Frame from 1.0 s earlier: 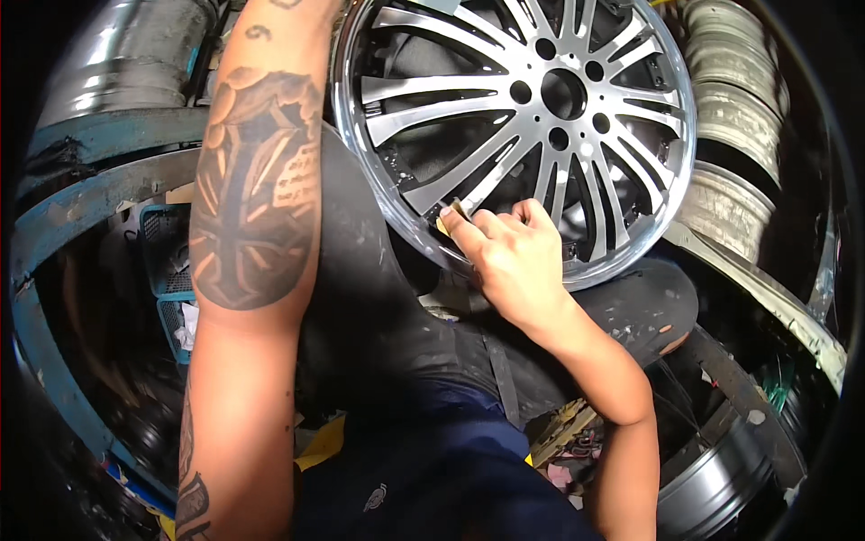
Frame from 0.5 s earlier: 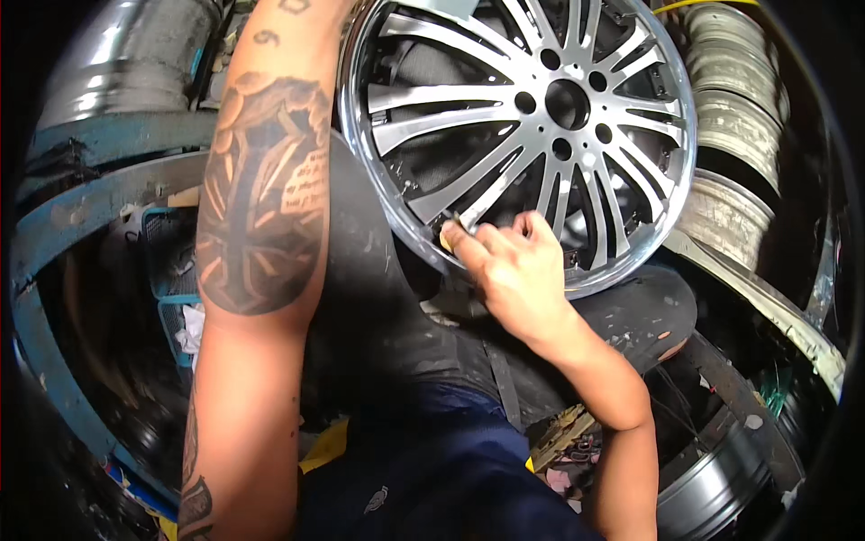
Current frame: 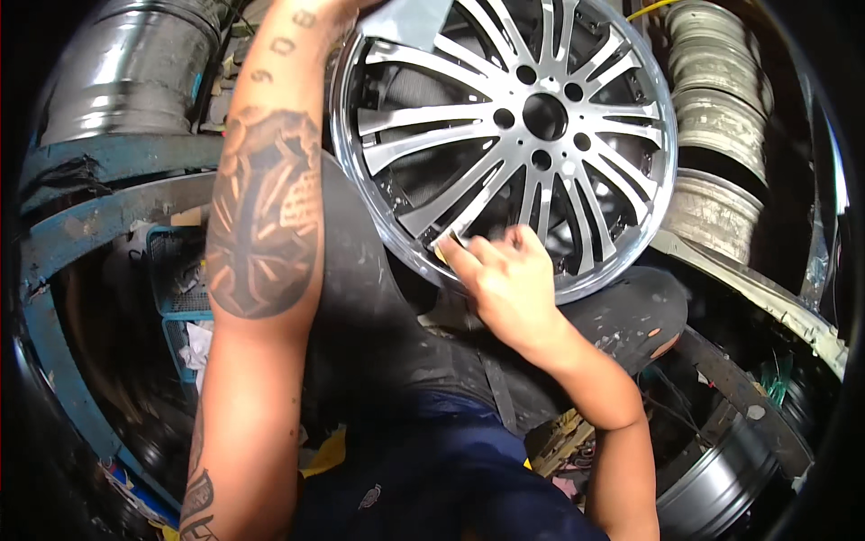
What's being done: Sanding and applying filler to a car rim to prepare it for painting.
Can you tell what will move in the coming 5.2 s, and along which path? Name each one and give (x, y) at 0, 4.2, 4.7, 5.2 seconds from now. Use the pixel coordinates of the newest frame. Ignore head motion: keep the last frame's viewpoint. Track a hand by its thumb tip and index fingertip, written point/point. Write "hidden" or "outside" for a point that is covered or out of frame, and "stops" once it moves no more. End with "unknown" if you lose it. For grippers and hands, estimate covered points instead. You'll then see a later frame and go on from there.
small folded yellow sandpaper: (445, 248) (450, 231) (446, 241) (463, 245)
right hand: (469, 267)/(445, 236) (474, 251)/(455, 226) (469, 262)/(452, 238) (481, 266)/(468, 243)

